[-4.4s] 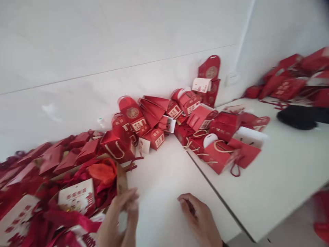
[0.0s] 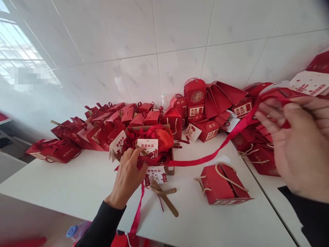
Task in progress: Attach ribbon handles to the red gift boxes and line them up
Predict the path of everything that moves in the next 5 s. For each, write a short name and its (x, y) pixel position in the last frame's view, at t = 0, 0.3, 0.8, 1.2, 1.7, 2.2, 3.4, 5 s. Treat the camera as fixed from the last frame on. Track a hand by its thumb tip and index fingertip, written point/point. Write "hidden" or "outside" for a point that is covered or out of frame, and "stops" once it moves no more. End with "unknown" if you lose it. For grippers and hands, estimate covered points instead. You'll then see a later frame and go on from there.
red gift box with gold rope handles: (224, 184) (224, 184) (213, 185) (235, 183) (244, 177) (246, 177) (245, 178) (242, 172)
long red satin ribbon: (221, 148) (219, 149) (195, 142) stops
dark red strap with flower-shaped end: (183, 141) (183, 141) (183, 141) (183, 141) (176, 144) (180, 150) (186, 153) (184, 148)
gold handle strap: (166, 200) (166, 200) (166, 200) (166, 200) (166, 200) (166, 200) (170, 203) (273, 159)
left hand: (141, 160)/(144, 148) (142, 158)/(144, 149) (142, 159)/(143, 159) (142, 158)/(144, 154) (143, 159)/(145, 152) (137, 153)/(141, 146) (150, 200)/(169, 191) (237, 199)/(249, 189)
right hand: (280, 107)/(289, 100) (231, 120)/(230, 120) (207, 179)/(199, 155) (210, 149)/(204, 144) (177, 144)/(179, 144) (186, 153)/(186, 154) (192, 169)/(191, 169) (297, 172)/(278, 174)

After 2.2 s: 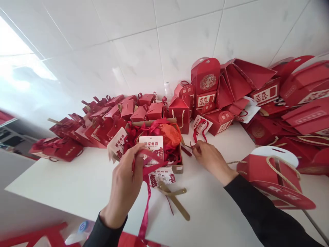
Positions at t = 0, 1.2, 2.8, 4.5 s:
red gift box with gold rope handles: (272, 178) (273, 180) (275, 172) (273, 142)
dark red strap with flower-shaped end: (189, 146) (197, 151) (196, 143) (196, 143)
gold handle strap: (176, 202) (180, 206) (296, 158) hidden
plain red tapered gift box: (236, 82) (236, 82) (236, 82) (232, 70)
red floral-patterned gift box: (256, 74) (256, 74) (256, 74) (246, 61)
left hand: (140, 154)/(144, 146) (158, 204)/(179, 193) (259, 202)/(278, 193) unknown
right hand: (196, 148)/(195, 150) (204, 167)/(202, 167) outside/(322, 176) (239, 64)/(244, 59)

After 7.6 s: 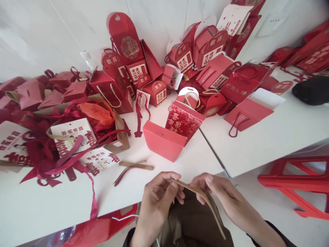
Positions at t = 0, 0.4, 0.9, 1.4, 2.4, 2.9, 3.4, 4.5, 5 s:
gold handle strap: (205, 198) (186, 200) (202, 206) (213, 187) (204, 167) (203, 170) (197, 173) (194, 171) (178, 167)
plain red tapered gift box: (164, 141) (164, 141) (164, 141) (164, 141) (173, 160) (173, 160) (171, 161) stops
left hand: (177, 181)/(181, 180) (183, 181)/(176, 177) (183, 183)/(181, 186) (168, 168)/(168, 163) (172, 158)/(176, 156) (172, 167)/(178, 164) (173, 169)/(178, 165) (174, 168)/(176, 167) (169, 161)/(178, 150)
right hand: (201, 179)/(193, 191) (191, 192)/(180, 183) (188, 187)/(183, 184) (195, 175)/(191, 175) (187, 153)/(183, 150) (185, 155)/(173, 160) (188, 155)/(176, 164) (182, 159)/(177, 170) (188, 159)/(178, 156)

